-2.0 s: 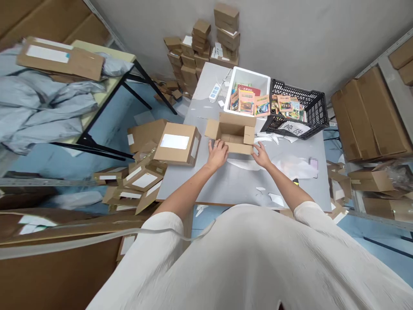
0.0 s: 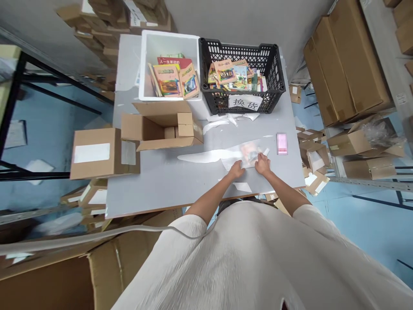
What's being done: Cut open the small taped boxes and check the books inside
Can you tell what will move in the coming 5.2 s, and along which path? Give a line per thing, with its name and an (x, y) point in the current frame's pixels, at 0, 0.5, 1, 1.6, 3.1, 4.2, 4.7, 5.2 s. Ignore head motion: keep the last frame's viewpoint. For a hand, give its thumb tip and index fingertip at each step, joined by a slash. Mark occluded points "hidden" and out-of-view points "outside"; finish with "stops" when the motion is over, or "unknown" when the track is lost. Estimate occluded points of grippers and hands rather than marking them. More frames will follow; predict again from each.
translucent white wrapping: (245, 156) (240, 155) (234, 152) (185, 118) (171, 130) stops
small orange book: (250, 153) (253, 152) (253, 152) (253, 152) (253, 152) (247, 154) (239, 158) (234, 161)
left hand: (245, 168)/(243, 161) (238, 158)/(236, 161) (228, 156)/(231, 154) (184, 136)/(187, 133) (192, 138)/(202, 133) (239, 172)/(244, 163) (237, 166)/(234, 162) (230, 166)/(229, 165)
right hand: (256, 162)/(256, 153) (238, 165)/(235, 163) (235, 158)/(235, 147) (192, 133)/(191, 131) (215, 136)/(212, 134) (247, 168)/(244, 162) (243, 168)/(240, 164) unknown

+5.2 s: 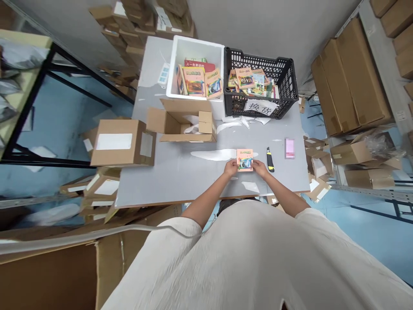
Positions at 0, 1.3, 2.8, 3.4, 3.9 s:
open cardboard box: (185, 122) (185, 122) (185, 122) (185, 122) (193, 125)
small orange book: (245, 160) (242, 155) (209, 110) (209, 81) (213, 83)
left hand: (240, 165)/(240, 164) (235, 152)/(233, 153) (205, 132)/(205, 124) (192, 123)/(193, 116) (170, 130)/(160, 118)

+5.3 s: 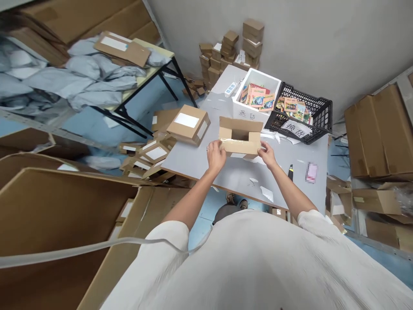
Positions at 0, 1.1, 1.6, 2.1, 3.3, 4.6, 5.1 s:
open cardboard box: (240, 138) (153, 141) (143, 158) stops
small taped box with white labels: (189, 125) (189, 125) (189, 125) (186, 127) (248, 151) (261, 163) (258, 164)
left hand: (222, 149)/(222, 142) (106, 170)/(96, 161) (125, 166)/(120, 156) (170, 142)/(171, 131) (235, 160)/(237, 154) (249, 167)/(246, 164) (246, 161)/(244, 153)
right hand: (257, 149)/(257, 141) (152, 147)/(155, 137) (158, 145)/(161, 141) (192, 142)/(196, 136) (251, 167)/(256, 159) (269, 160)/(271, 154) (273, 157)/(275, 155)

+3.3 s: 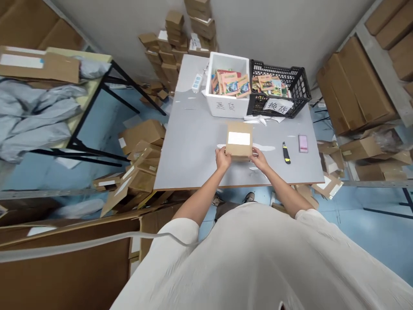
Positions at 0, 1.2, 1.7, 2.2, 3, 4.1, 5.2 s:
small taped box with white labels: (239, 141) (255, 149) (252, 150) (254, 146) (255, 142) stops
black and yellow utility knife: (286, 153) (286, 153) (286, 153) (286, 153) (284, 146) (284, 150) (256, 137)
left hand: (229, 154)/(228, 148) (244, 157)/(241, 154) (239, 151)/(235, 145) (242, 137)/(236, 131) (243, 149)/(245, 140) (246, 156)/(249, 145) (249, 159)/(253, 146)
right hand: (247, 156)/(249, 147) (261, 144)/(261, 137) (264, 140)/(265, 137) (270, 135)/(272, 133) (280, 150)/(278, 150) (282, 155)/(284, 152) (256, 139)/(255, 140)

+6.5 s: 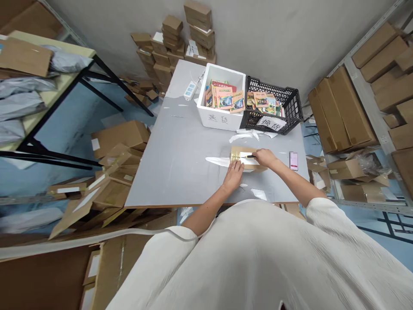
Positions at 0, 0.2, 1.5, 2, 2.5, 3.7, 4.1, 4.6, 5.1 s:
small taped box with white labels: (247, 158) (248, 158) (246, 159) (245, 159) (238, 159) stops
black and yellow utility knife: (252, 157) (255, 157) (280, 162) (276, 160) (265, 162) (270, 169) (272, 166) (270, 166) (268, 166)
left hand: (239, 176)/(245, 163) (239, 176)/(245, 162) (257, 168)/(257, 160) (255, 170)/(257, 160) (246, 172)/(250, 163) (250, 171)/(253, 162) (251, 169)/(254, 158) (248, 160)/(251, 147) (249, 160)/(251, 150)
right hand: (254, 157)/(253, 158) (258, 158)/(257, 159) (281, 165)/(279, 164) (277, 163)/(275, 163) (268, 164)/(266, 165) (268, 170)/(270, 172) (271, 166)/(273, 170) (271, 168)/(268, 165) (269, 169)/(266, 163)

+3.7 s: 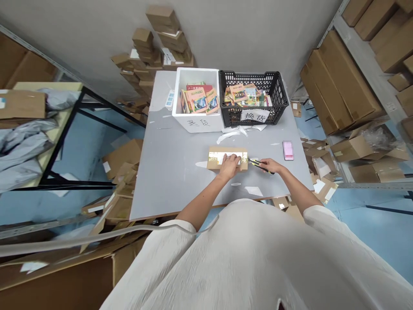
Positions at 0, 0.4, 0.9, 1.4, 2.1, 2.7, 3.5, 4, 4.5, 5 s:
small taped box with white labels: (227, 158) (228, 158) (228, 158) (228, 158) (229, 158) (229, 159) (236, 156) (236, 157) (234, 159) (233, 160)
black and yellow utility knife: (259, 164) (261, 161) (259, 161) (258, 161) (266, 153) (240, 147) (248, 158) (254, 148) (256, 157) (260, 158)
left hand: (239, 169)/(241, 160) (240, 167)/(242, 155) (236, 158)/(237, 145) (236, 159)/(238, 148) (236, 157)/(236, 148) (232, 168)/(232, 160) (233, 160)/(232, 153) (244, 172)/(246, 153) (237, 170)/(245, 157) (241, 171)/(245, 161)
right hand: (256, 166)/(260, 168) (259, 161)/(263, 165) (260, 163)/(257, 160) (259, 165)/(255, 159) (265, 157)/(264, 152) (242, 152)/(241, 148) (249, 161)/(249, 160) (252, 152)/(254, 151) (254, 156)/(256, 158) (263, 161)/(263, 161)

